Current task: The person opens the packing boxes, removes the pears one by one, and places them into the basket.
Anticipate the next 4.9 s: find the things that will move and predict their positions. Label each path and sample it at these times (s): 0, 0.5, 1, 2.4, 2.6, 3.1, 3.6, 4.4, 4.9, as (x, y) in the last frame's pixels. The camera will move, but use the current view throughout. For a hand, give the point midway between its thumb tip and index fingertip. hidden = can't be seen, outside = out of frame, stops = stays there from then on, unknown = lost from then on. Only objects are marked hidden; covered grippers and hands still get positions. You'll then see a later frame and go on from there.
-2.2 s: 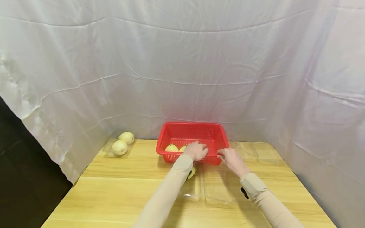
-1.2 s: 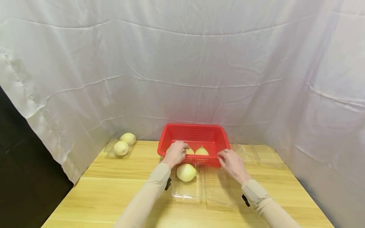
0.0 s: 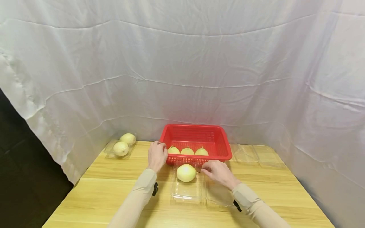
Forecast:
yellow pear: (186, 173) (186, 173) (186, 173) (185, 173) (184, 173) (185, 174) (184, 175) (191, 169) (195, 162)
right hand: (202, 171) (201, 172) (198, 172) (186, 171) (185, 172) (186, 175) (185, 176) (191, 170) (194, 162)

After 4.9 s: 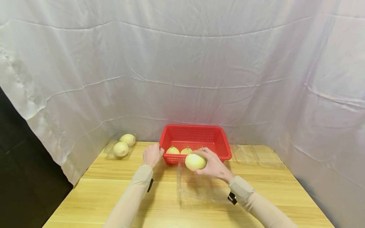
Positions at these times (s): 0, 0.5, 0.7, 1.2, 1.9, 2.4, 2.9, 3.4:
yellow pear: (195, 162) (207, 142) (210, 142) (212, 148) (211, 151) (211, 150) (210, 150) hidden
right hand: (194, 163) (206, 142) (209, 142) (210, 148) (211, 150) (211, 150) (208, 147) (205, 153)

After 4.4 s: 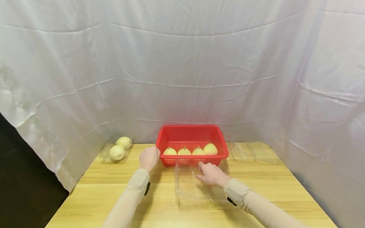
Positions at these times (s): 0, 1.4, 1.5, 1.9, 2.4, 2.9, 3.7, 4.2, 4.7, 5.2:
clear plastic clamshell box: (205, 184) (233, 185) (235, 185) (244, 183) (259, 178) (264, 176) stops
left hand: (158, 152) (158, 153) (158, 153) (158, 151) (158, 152) (159, 151) (159, 148) (158, 148) (153, 151) (140, 158)
right hand: (199, 174) (231, 175) (234, 174) (244, 174) (258, 172) (262, 172) (255, 161) (232, 154) (218, 157) (216, 158)

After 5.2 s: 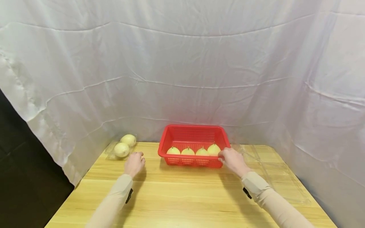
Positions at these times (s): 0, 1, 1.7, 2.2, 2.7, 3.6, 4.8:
clear plastic box with two pears: (122, 148) (123, 146) (123, 146) (124, 147) (135, 154) (142, 166) (151, 180)
left hand: (144, 156) (127, 153) (126, 154) (127, 152) (125, 154) (129, 156) (146, 163)

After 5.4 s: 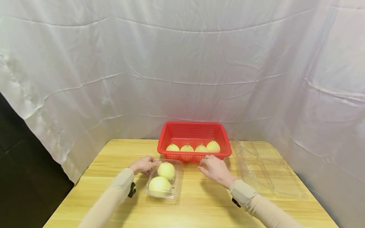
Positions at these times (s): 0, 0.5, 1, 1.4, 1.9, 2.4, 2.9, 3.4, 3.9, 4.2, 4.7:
clear plastic box with two pears: (164, 179) (173, 179) stops
left hand: (159, 165) (167, 165) (166, 165) (165, 172) (164, 183) (164, 189) (164, 183) (166, 173) (168, 163) stops
right hand: (200, 168) (184, 179) (174, 184) (165, 186) stops

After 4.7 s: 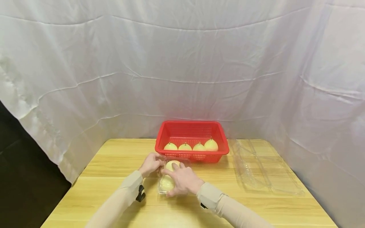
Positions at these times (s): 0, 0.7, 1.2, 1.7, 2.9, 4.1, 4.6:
clear plastic box with two pears: (173, 177) (174, 177) (173, 178) (174, 177) (187, 179) (195, 181) (195, 181)
left hand: (167, 161) (168, 159) (165, 166) (164, 164) (165, 164) (171, 162) (182, 175)
right hand: (165, 183) (165, 183) (165, 184) (172, 181) (219, 170) (216, 159) (221, 154)

